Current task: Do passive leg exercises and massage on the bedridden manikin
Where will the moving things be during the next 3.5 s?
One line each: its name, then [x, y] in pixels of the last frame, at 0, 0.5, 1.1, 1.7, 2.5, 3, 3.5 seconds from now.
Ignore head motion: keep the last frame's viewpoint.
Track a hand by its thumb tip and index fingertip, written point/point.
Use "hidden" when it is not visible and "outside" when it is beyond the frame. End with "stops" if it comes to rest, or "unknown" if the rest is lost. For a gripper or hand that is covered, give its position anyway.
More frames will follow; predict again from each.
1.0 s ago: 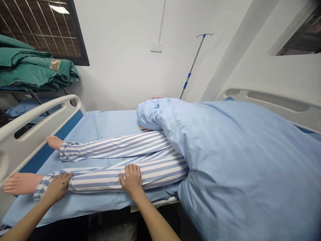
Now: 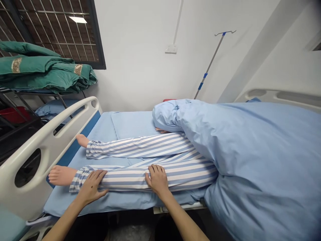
manikin leg in striped pajamas: [128, 179] [128, 178] [130, 180] [127, 180] [131, 176] [138, 175] [138, 173]
left hand: [106, 186]/[108, 171] [87, 182]/[95, 171] [105, 165]/[107, 168] [106, 167]/[106, 169] [107, 169]/[109, 173] [102, 195]/[105, 179] [95, 192]/[101, 174]
right hand: [148, 173]/[149, 168] [148, 173]/[148, 168] [148, 173]/[148, 169] [116, 158]/[116, 151] [91, 165]/[93, 154] [87, 165]/[89, 153] [90, 168]/[90, 158]

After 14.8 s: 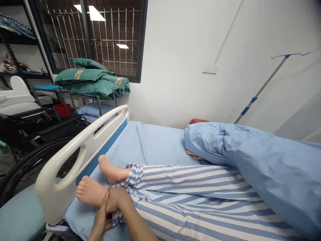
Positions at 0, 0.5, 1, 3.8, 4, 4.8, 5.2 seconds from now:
manikin leg in striped pajamas: [168, 221] [170, 217] [164, 215] [170, 220] [175, 223] [152, 221] [153, 218]
right hand: [108, 207]/[110, 193] [109, 200]/[109, 194] [109, 208]/[110, 195] [107, 210]/[109, 198] [116, 209]/[118, 198] [157, 207]/[159, 206] [157, 205]/[158, 203]

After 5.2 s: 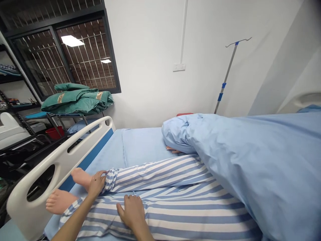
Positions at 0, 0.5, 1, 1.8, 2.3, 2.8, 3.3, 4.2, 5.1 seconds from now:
manikin leg in striped pajamas: [143, 176] [137, 177] [132, 177] [131, 177] [129, 177] [130, 177] [130, 178] [130, 178] [132, 176]
left hand: [105, 176]/[107, 173] [87, 179]/[90, 176] [103, 175]/[106, 173] [105, 178]/[109, 176] [106, 177]/[108, 175] [106, 177]/[107, 175] [105, 177]/[107, 176] [90, 203]/[96, 200] [86, 169]/[87, 169]
right hand: [120, 202]/[125, 201] [120, 202]/[125, 201] [120, 202]/[127, 201] [121, 203]/[127, 201] [122, 202]/[127, 202] [121, 202]/[126, 202] [121, 202]/[126, 202] [120, 202]/[123, 201] [85, 189]/[90, 178]

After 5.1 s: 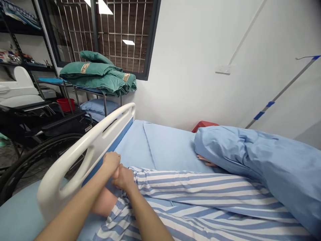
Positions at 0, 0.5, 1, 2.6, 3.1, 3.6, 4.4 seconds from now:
manikin leg in striped pajamas: [171, 228] [171, 228] [171, 228] [171, 228] [171, 228] [170, 230] [173, 235]
manikin leg in striped pajamas: [183, 187] [184, 190] [184, 189] [183, 189] [184, 187] [189, 192] [189, 192]
right hand: [114, 183]/[119, 171] [114, 183]/[119, 171] [115, 182]/[120, 172] [116, 180]/[120, 171] [115, 181]/[119, 172] [104, 199]/[102, 187] [105, 221]/[109, 194]

